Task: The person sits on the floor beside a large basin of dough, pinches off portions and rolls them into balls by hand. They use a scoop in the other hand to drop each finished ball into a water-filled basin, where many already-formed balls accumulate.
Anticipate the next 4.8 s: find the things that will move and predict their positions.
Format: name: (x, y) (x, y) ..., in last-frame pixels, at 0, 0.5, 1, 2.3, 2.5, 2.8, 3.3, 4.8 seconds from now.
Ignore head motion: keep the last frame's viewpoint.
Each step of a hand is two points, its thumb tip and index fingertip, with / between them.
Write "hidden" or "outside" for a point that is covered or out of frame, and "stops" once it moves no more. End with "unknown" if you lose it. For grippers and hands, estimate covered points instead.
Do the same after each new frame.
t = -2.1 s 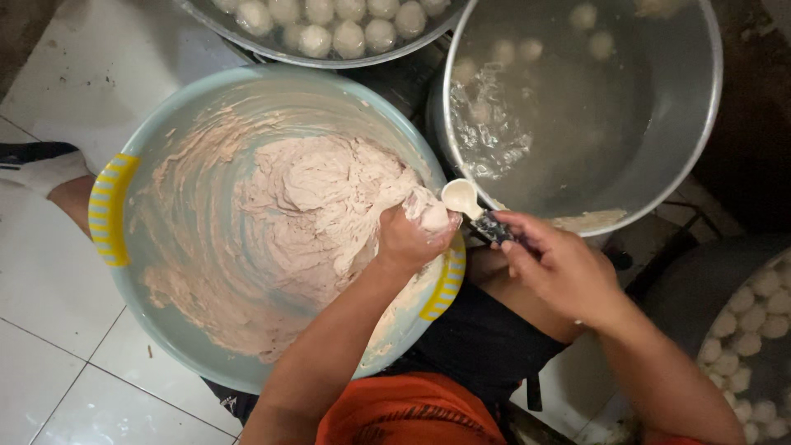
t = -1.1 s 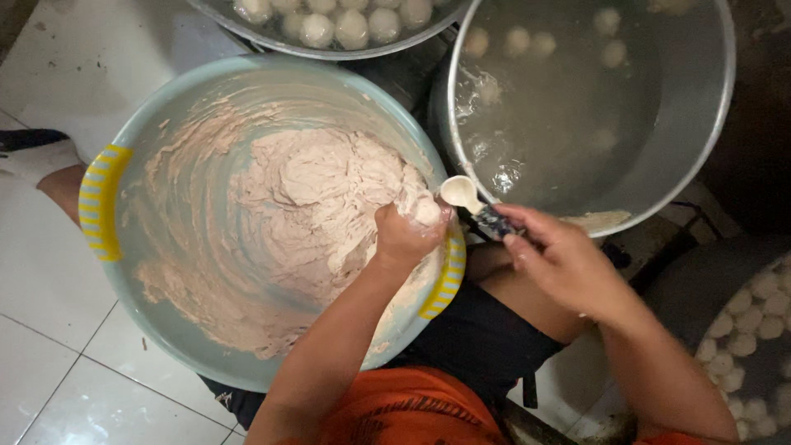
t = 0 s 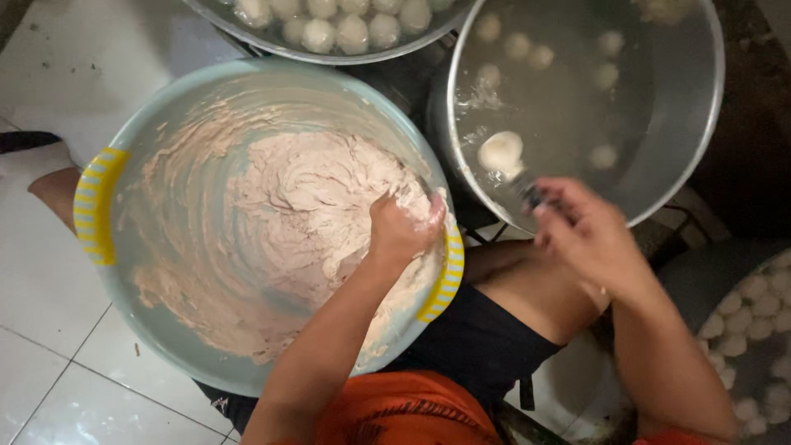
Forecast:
white scoop with black handle: (517, 177) (458, 224) (499, 188) (498, 178) (511, 152) (538, 136) (457, 224) (473, 210)
dough ball: hidden (438, 208) (482, 167) hidden hidden hidden hidden hidden
dough ball: hidden hidden hidden (483, 156) (496, 133) (502, 128) hidden hidden
left hand: (437, 198)/(435, 196) (442, 223)/(425, 203) (431, 206)/(423, 205) (410, 203)/(394, 201) (428, 210)/(416, 197) (440, 204)/(437, 201) (443, 218)/(430, 211) (452, 206)/(436, 197)
right hand: (536, 212)/(528, 182) (492, 251)/(473, 223) (527, 222)/(513, 193) (524, 203)/(509, 191) (534, 182)/(527, 166) (549, 176)/(554, 152) (484, 251)/(472, 226) (502, 245)/(493, 219)

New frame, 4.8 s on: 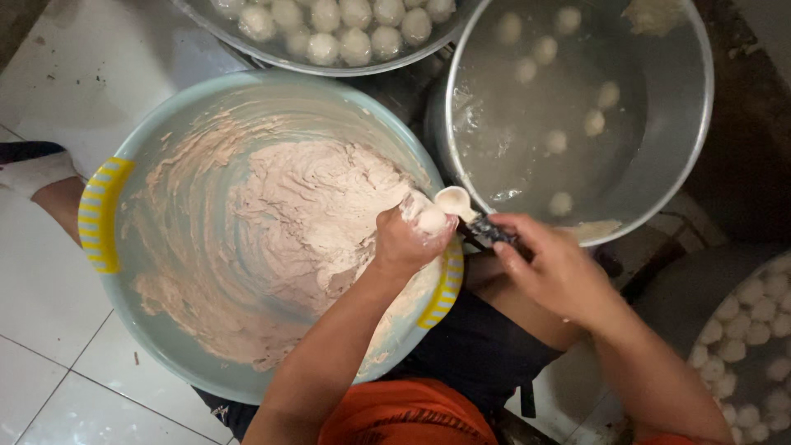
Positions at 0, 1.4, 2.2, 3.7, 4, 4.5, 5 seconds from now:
white scoop with black handle: (471, 216) (462, 229) (519, 182) (488, 207) (461, 229) (521, 170) (463, 229)
dough ball: hidden hidden hidden (429, 220) (441, 214) (486, 166) hidden
right hand: (500, 251)/(491, 225) (490, 257)/(478, 228) (536, 217)/(542, 190) (513, 238)/(506, 209) (484, 258)/(474, 227) (539, 198)/(539, 163) (489, 258)/(479, 223)

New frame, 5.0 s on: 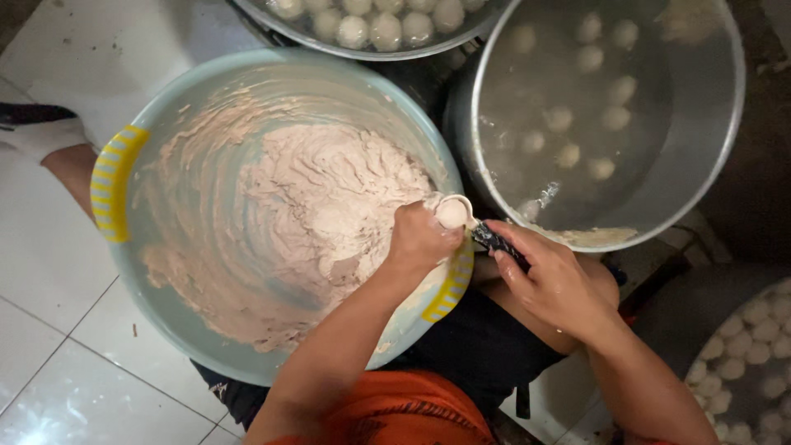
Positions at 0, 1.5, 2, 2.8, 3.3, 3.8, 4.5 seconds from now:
white scoop with black handle: (475, 226) hidden hidden (568, 133) (466, 223) (460, 245) (476, 223)
mass of pale pink dough: (331, 204) (359, 194) (328, 197) (346, 210) (333, 202) (336, 209) (334, 201)
left hand: (461, 218)/(449, 212) (412, 179)/(398, 221) (387, 145)/(378, 157) (436, 190)/(415, 204) (450, 224)/(437, 207) (414, 216)/(381, 220) (452, 222)/(438, 206)

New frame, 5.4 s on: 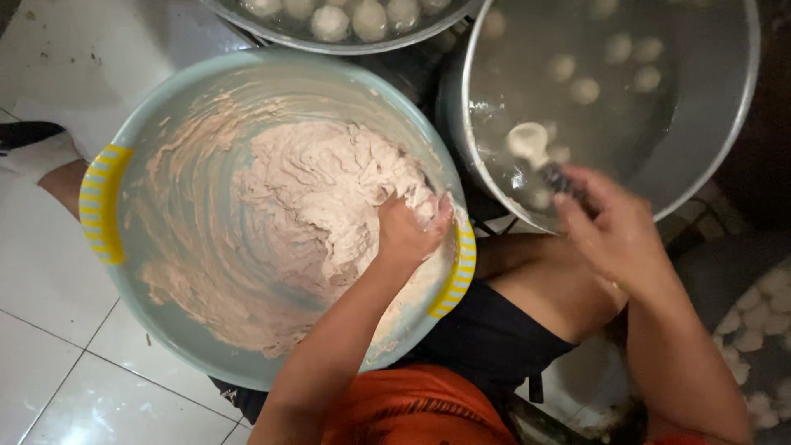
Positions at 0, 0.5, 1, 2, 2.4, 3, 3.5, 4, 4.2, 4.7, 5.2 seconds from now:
white scoop with black handle: (544, 166) (463, 231) (507, 187) (490, 212) (553, 158) (475, 228) (530, 138) (495, 213) (479, 217) (528, 178) (475, 221)
dough ball: hidden (443, 215) (490, 166) hidden hidden hidden hidden hidden hidden hidden hidden
dough ball: hidden hidden hidden hidden hidden hidden hidden (439, 216) (449, 210) (504, 163) hidden
left hand: (449, 202)/(434, 202) (451, 218)/(431, 207) (426, 203)/(408, 204) (438, 206)/(415, 202) (449, 198)/(436, 204) (426, 212)/(401, 199) (395, 189)/(367, 199) (466, 210)/(452, 208) (464, 213)/(452, 207) (436, 199)/(423, 195) (462, 217)/(453, 212)
right hand: (553, 204)/(552, 170) (492, 257)/(474, 229) (534, 216)/(517, 192) (521, 242)/(506, 210) (564, 198)/(565, 170) (506, 254)/(485, 226) (556, 171)/(557, 140) (527, 241)/(518, 213) (507, 250)/(500, 211) (550, 212)/(545, 171) (503, 254)/(494, 217)

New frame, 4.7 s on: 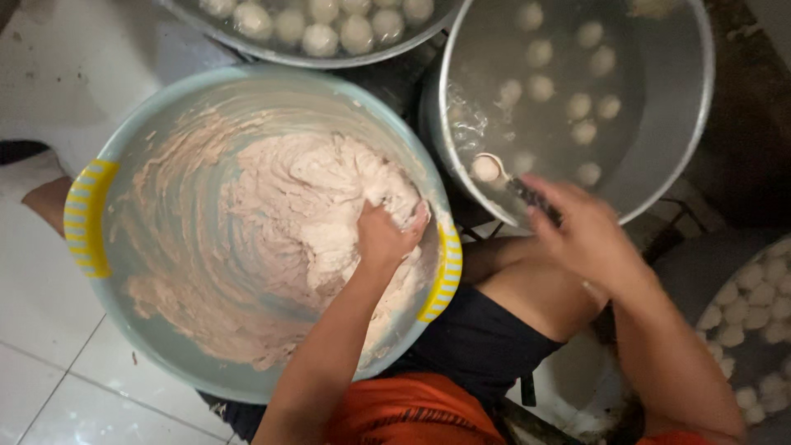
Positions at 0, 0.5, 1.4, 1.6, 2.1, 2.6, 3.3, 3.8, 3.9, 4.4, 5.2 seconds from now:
white scoop with black handle: (509, 182) (461, 225) (484, 213) (460, 229) (494, 198) (513, 142) (467, 218) (509, 195) (476, 215) (497, 197) (461, 231)
dough ball: hidden hidden (422, 227) (435, 220) (477, 177) hidden hidden hidden hidden hidden hidden
dough ball: hidden hidden hidden hidden hidden hidden hidden hidden (428, 223) (479, 175) hidden
left hand: (423, 206)/(410, 203) (448, 223)/(440, 218) (438, 213)/(427, 208) (449, 229)/(441, 217) (354, 210)/(325, 215) (435, 193)/(428, 198) (434, 217)/(418, 213) (436, 206)/(427, 198) (445, 211)/(437, 205) (424, 207)/(402, 207) (451, 226)/(437, 220)
right hand: (532, 215)/(525, 175) (489, 257)/(479, 220) (511, 244)/(502, 209) (487, 261)/(475, 227) (521, 228)/(504, 200) (534, 170)/(536, 141) (501, 243)/(482, 217) (527, 224)/(516, 196) (506, 246)/(496, 214) (521, 234)/(507, 198) (489, 256)/(469, 230)

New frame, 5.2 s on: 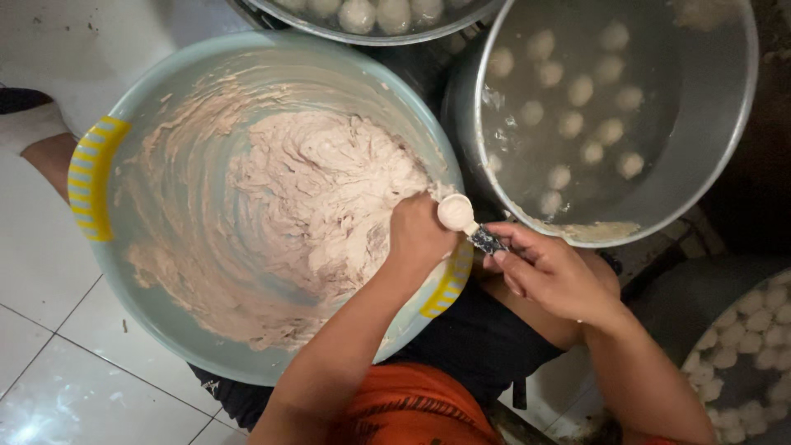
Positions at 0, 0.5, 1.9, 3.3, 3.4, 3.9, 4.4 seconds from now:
white scoop with black handle: (472, 229) (549, 167) (558, 161) (473, 230) (474, 232) (555, 162) (466, 237)
dough ball: (455, 211) (515, 152) hidden hidden hidden hidden hidden
left hand: (460, 223)/(446, 215) (439, 201)/(435, 200) (455, 196)/(448, 198) (459, 221)/(451, 214) (450, 222)/(434, 217) (437, 207)/(432, 202) (449, 225)/(440, 210)
right hand: (498, 257)/(480, 229) (562, 205)/(561, 172) (565, 201)/(563, 177) (497, 259)/(482, 225) (506, 260)/(487, 229) (558, 201)/(562, 167) (490, 262)/(472, 232)

